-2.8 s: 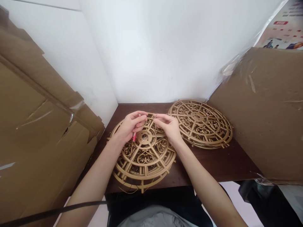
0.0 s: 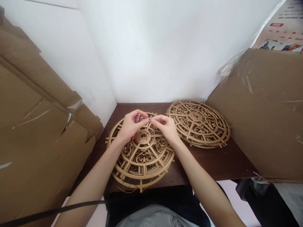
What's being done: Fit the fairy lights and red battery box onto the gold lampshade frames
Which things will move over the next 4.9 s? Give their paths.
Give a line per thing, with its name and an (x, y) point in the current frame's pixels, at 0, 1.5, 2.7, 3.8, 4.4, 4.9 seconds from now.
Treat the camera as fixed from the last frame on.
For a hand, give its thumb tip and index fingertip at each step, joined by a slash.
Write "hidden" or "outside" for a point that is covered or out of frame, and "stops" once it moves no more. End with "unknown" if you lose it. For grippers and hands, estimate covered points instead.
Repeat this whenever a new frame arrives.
red battery: (137, 122) (140, 121) (151, 118) stops
left hand: (150, 120)/(147, 118) (150, 121)/(148, 119) (154, 121)/(151, 118) (155, 122)/(154, 117) (154, 122)/(153, 117) (154, 123)/(153, 119)

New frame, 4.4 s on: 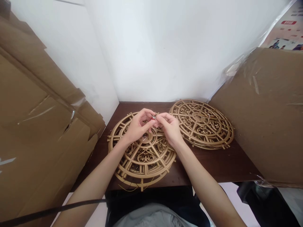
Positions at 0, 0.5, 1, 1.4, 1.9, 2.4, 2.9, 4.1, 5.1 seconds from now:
red battery: (153, 118) (153, 119) (143, 128) (138, 123) (137, 121) (139, 121) (140, 122) (142, 122) (144, 122)
thin fairy light wire: (156, 117) (156, 117) (154, 114) (154, 116) (145, 123) (142, 131) (143, 132) stops
left hand: (157, 121)/(156, 116) (157, 122)/(155, 118) (150, 116)/(147, 114) (142, 110)/(140, 109) (139, 108)/(136, 108) (139, 109)/(136, 109) (141, 109)/(137, 110) stops
right hand: (157, 116)/(158, 118) (157, 116)/(157, 118) (162, 114)/(161, 114) (165, 112)/(164, 113) (147, 126)/(148, 127) (142, 134)/(143, 136) (144, 134)/(147, 137) (148, 133)/(142, 129) (150, 135)/(144, 135)

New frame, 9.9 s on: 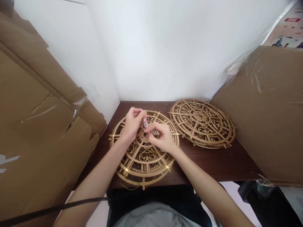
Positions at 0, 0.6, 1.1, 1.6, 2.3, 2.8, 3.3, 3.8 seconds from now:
red battery: (145, 121) (145, 121) (145, 121) (145, 122) (145, 122) (145, 122) (144, 121) (139, 120)
thin fairy light wire: (146, 129) (146, 129) (145, 129) (146, 130) (145, 130) (146, 130) (145, 128) (149, 119)
left hand: (146, 111)/(141, 111) (147, 112)/(142, 112) (147, 112)/(141, 112) (147, 112)/(141, 112) (147, 112)/(141, 112) (147, 112)/(142, 112) (145, 110)/(141, 112) (140, 108)/(137, 110)
right hand: (151, 135)/(145, 135) (151, 135)/(145, 134) (150, 135)/(144, 135) (149, 135)/(144, 136) (150, 135)/(145, 137) (150, 135)/(144, 135) (150, 132)/(144, 132) (157, 118)/(151, 116)

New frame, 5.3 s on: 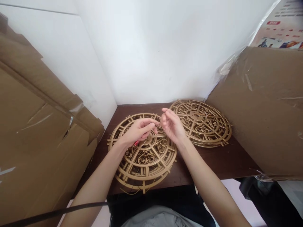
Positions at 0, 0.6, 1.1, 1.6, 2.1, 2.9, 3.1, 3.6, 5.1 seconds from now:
red battery: (137, 143) (137, 135) stops
thin fairy light wire: (160, 120) (148, 120) (145, 120) (143, 123) (144, 123) (149, 118) (149, 119) (145, 121) (143, 118)
left hand: (156, 126)/(159, 126) (144, 113)/(148, 116) (143, 112)/(146, 116) (143, 112)/(145, 116) (143, 113)/(145, 116) (142, 112)/(145, 116) (143, 112)/(145, 116) (143, 112)/(145, 116) (144, 113)/(145, 114)
right hand: (164, 112)/(162, 110) (153, 124)/(152, 124) (151, 133)/(146, 137) (143, 137)/(143, 137) (144, 140)/(146, 142) (153, 128)/(153, 130) (156, 124)/(155, 125) (149, 140)/(145, 145) (147, 130)/(142, 124)

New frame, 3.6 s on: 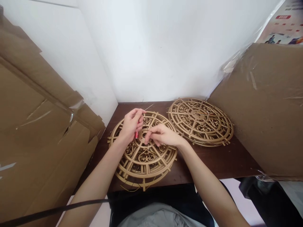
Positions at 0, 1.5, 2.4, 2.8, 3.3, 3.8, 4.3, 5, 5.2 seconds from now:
red battery: (137, 133) (136, 132) (136, 115) (136, 114) (135, 114) (137, 115) (138, 131) (136, 136) (135, 131)
left hand: (143, 110)/(146, 113) (145, 111)/(146, 111) (144, 111)/(145, 110) (143, 110)/(144, 110) (143, 110)/(144, 110) (146, 111)/(146, 112) (145, 112)/(147, 115) (151, 117)/(149, 122) (145, 112)/(145, 116)
right hand: (150, 138)/(145, 143) (148, 127)/(143, 122) (152, 134)/(144, 140) (150, 134)/(138, 138) (147, 140)/(134, 144) (144, 143)/(133, 145) (142, 141)/(137, 144) (142, 137)/(139, 136) (144, 136)/(138, 137)

